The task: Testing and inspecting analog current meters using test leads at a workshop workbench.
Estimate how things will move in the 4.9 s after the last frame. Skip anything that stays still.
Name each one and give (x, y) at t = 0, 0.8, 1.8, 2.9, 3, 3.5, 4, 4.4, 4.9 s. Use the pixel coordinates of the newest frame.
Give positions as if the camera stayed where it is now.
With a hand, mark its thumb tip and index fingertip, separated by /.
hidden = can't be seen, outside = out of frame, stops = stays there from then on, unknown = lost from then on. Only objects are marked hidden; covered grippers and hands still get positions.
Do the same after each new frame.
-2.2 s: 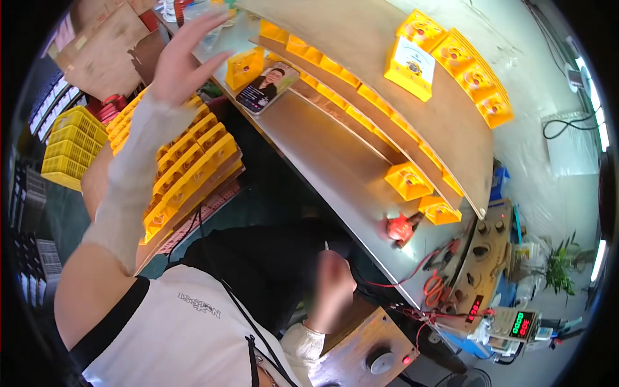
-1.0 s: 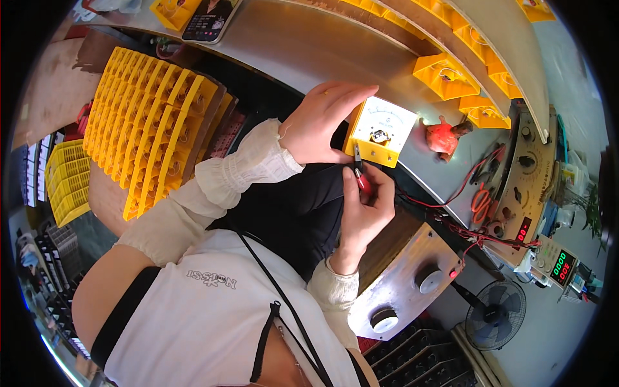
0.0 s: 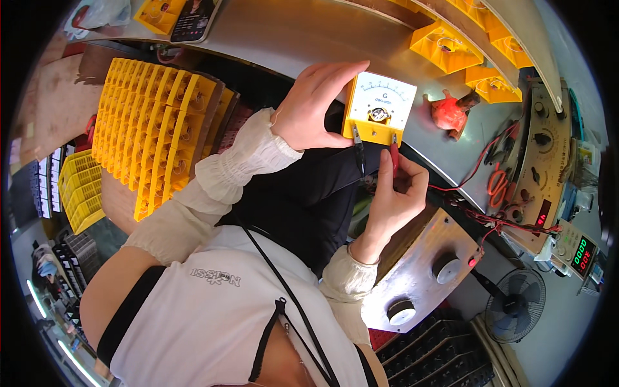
yellow analog meter: (379, 109) (398, 219) (410, 307) (410, 307) (412, 305) (362, 110) stops
red alligator clip test lead: (395, 155) (434, 190) (434, 190) (434, 190) (425, 186) (366, 159) (376, 152) (377, 153) (392, 190)
black alligator clip test lead: (359, 150) hidden hidden hidden hidden (338, 150) stops
left hand: (349, 138)/(366, 66) (356, 218)/(396, 200) (335, 197)/(363, 180) (340, 189)/(366, 175) (344, 195)/(372, 181) (344, 143)/(365, 69) (334, 135)/(351, 61) (338, 136)/(350, 62) (347, 141)/(345, 70)
right hand: (384, 153)/(395, 159) (378, 230)/(416, 240) (404, 299)/(408, 321) (403, 299)/(408, 321) (406, 295)/(415, 318) (347, 151)/(395, 137) (365, 161)/(378, 154) (366, 157)/(379, 155) (378, 190)/(389, 184)

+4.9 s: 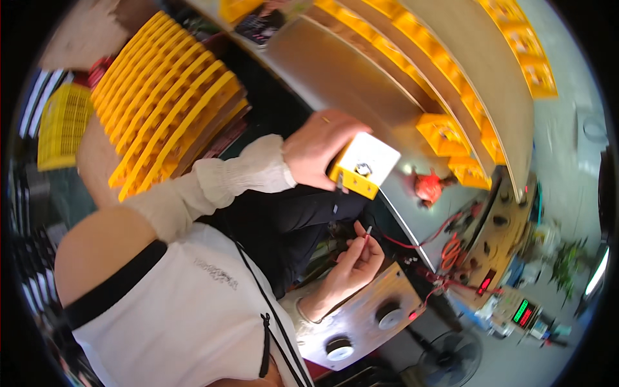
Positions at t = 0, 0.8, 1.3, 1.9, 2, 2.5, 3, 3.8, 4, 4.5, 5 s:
yellow analog meter: (365, 164) (113, 165) hidden hidden hidden hidden hidden hidden hidden hidden hidden
yellow analog meter: hidden hidden outside (487, 12) (478, 28) (377, 158) (374, 162) stops
red alligator clip test lead: (367, 235) (354, 208) (338, 212) (347, 222) (348, 224) (356, 233) (343, 212) (344, 206) (360, 210) (370, 203) (366, 202)
black alligator clip test lead: (339, 190) (337, 202) (336, 207) (347, 210) (349, 211) (360, 213) (347, 187) stops
left hand: (345, 186)/(370, 131) (104, 159)/(114, 163) unknown
right hand: (357, 232)/(366, 230) (334, 205)/(340, 203) (333, 213)/(342, 208) (322, 241)/(331, 243) (330, 239)/(338, 241) (350, 214)/(358, 221) (341, 186)/(348, 197) (336, 189)/(350, 194) (349, 206)/(367, 208) (366, 200)/(373, 207) (362, 202)/(370, 207)

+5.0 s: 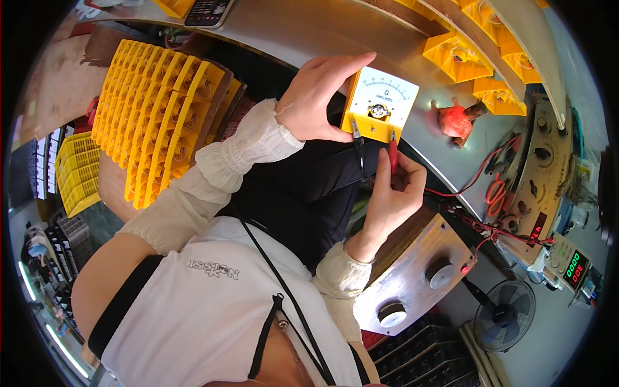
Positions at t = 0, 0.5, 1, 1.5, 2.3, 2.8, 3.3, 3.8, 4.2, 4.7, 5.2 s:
yellow analog meter: (380, 105) (380, 99) (228, 61) (131, 174) hidden hidden hidden hidden hidden hidden hidden
yellow analog meter: hidden hidden hidden hidden hidden hidden hidden hidden outside (384, 112) (382, 113)
red alligator clip test lead: (393, 152) (390, 181) (320, 152) (402, 173) (407, 110) (404, 117) (412, 107) (397, 165) (388, 196) (370, 165) (393, 174)
black alligator clip test lead: (358, 143) (375, 145) (298, 132) (338, 113) (396, 90) (394, 97) (402, 89) (389, 143) (383, 176) (364, 141) (356, 143)
left hand: (349, 136)/(371, 60) (360, 129)/(358, 62) (231, 91)/(174, 59) (118, 175)/(125, 176) unknown
right hand: (382, 153)/(393, 157) (375, 169)/(391, 161) (300, 143)/(310, 134) (389, 161)/(397, 162) (393, 96)/(402, 96) (388, 102)/(400, 99) (396, 94)/(404, 95) (381, 145)/(392, 138) (375, 176)/(387, 177) (355, 146)/(368, 155) (384, 170)/(395, 174)

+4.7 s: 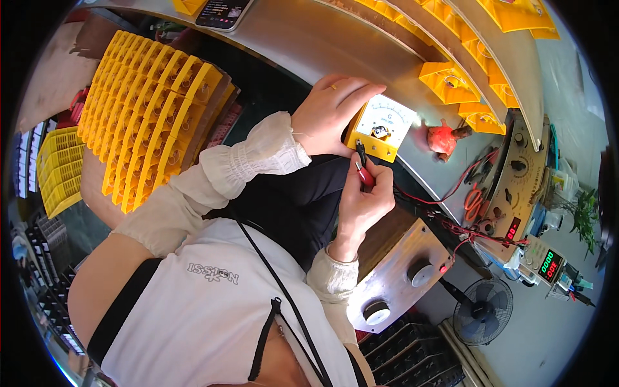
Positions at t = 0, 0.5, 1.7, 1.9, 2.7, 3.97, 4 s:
yellow analog meter: (380, 128) (378, 128) (380, 125) (380, 120) (108, 166) hidden hidden
yellow analog meter: hidden hidden hidden hidden hidden (478, 97) (460, 112)
red alligator clip test lead: (366, 176) (385, 184) (389, 169) (413, 196) (374, 180) (386, 213) (389, 212)
black alligator clip test lead: (361, 154) (355, 156) (361, 154) (367, 155) (365, 163) (382, 192) (385, 191)
left hand: (356, 147)/(383, 90) (352, 148)/(383, 91) (356, 150)/(381, 88) (360, 149)/(373, 87) (93, 173)/(95, 179) (448, 111)/(511, 35) (423, 129)/(485, 50)
right hand: (353, 159)/(364, 167) (377, 181)/(387, 184) (384, 168)/(390, 174) (400, 187)/(408, 187) (361, 168)/(369, 168) (374, 194)/(384, 195) (375, 193)/(386, 195)

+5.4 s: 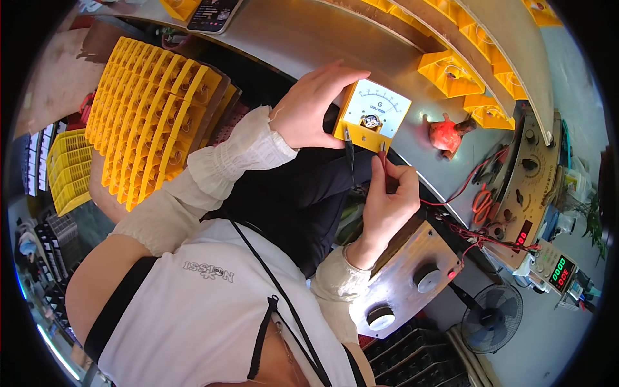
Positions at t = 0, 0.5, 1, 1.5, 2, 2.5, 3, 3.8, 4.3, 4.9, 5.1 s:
yellow analog meter: (372, 116) (372, 116) (366, 127) (372, 163) (372, 167) (372, 119) (377, 119) (85, 138) hidden hidden hidden
red alligator clip test lead: (382, 160) (382, 163) (380, 178) (386, 223) (393, 222) (377, 168) (386, 167) (359, 171) (369, 185) (373, 192) (375, 195)
black alligator clip test lead: (349, 148) (349, 150) (346, 163) (344, 190) (350, 189) (351, 156) (356, 156) (350, 152) (362, 166) (367, 173) (368, 176)
left hand: (343, 139)/(367, 77) (342, 140)/(366, 77) (339, 155)/(364, 85) (342, 201)/(383, 118) (347, 201)/(384, 126) (345, 145)/(367, 81) (349, 148)/(368, 83) (80, 148)/(81, 156) (96, 137)/(79, 150) unknown
right hand: (377, 160)/(385, 168) (373, 161)/(382, 168) (371, 174)/(383, 183) (360, 220)/(393, 227) (373, 216)/(398, 225) (367, 165)/(377, 168) (380, 166)/(387, 171) (346, 159)/(359, 153) (358, 171)/(368, 167) (353, 198)/(365, 195) (358, 201)/(368, 198)

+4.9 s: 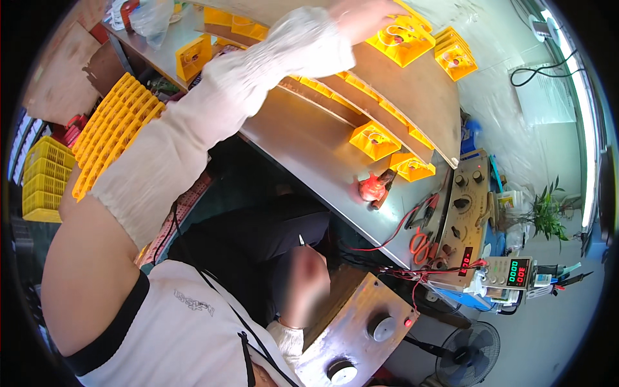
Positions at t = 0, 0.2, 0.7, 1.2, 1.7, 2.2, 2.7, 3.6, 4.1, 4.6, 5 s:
yellow analog meter: hidden (406, 26) (317, 139) (311, 175) (312, 177) (313, 175) (314, 175) (64, 166) hidden hidden hidden
yellow analog meter: (401, 41) (391, 55) (394, 69) (394, 69) (394, 69) (394, 69) (394, 69) (394, 69) (394, 69) (397, 68) (322, 174)
red alligator clip test lead: (316, 240) (317, 242) (321, 246) (302, 220) (325, 219) (324, 216) (327, 216) (316, 235) (306, 243) (296, 246) (320, 247)
black alligator clip test lead: (310, 225) (311, 227) (315, 231) (298, 203) (294, 205) (295, 205) (299, 206) (310, 224) (297, 231) (288, 232) (316, 234)
left hand: (392, 28)/(402, 11) (366, 56)/(386, 29) (296, 169)/(324, 95) (295, 197)/(311, 143) (292, 200)/(312, 144) (292, 202)/(311, 144) (297, 200)/(311, 143) (57, 160)/(59, 170) (81, 140)/(63, 144) (381, 89)/(415, 30) (307, 195)/(331, 138)
right hand: (300, 248)/(309, 246) (305, 253)/(313, 251) (308, 232)/(317, 233) (289, 206)/(300, 211) (319, 219)/(325, 223) (317, 212)/(326, 216) (322, 210)/(329, 215) (304, 224)/(312, 225) (295, 234)/(302, 233) (286, 237)/(295, 235) (309, 234)/(316, 239)

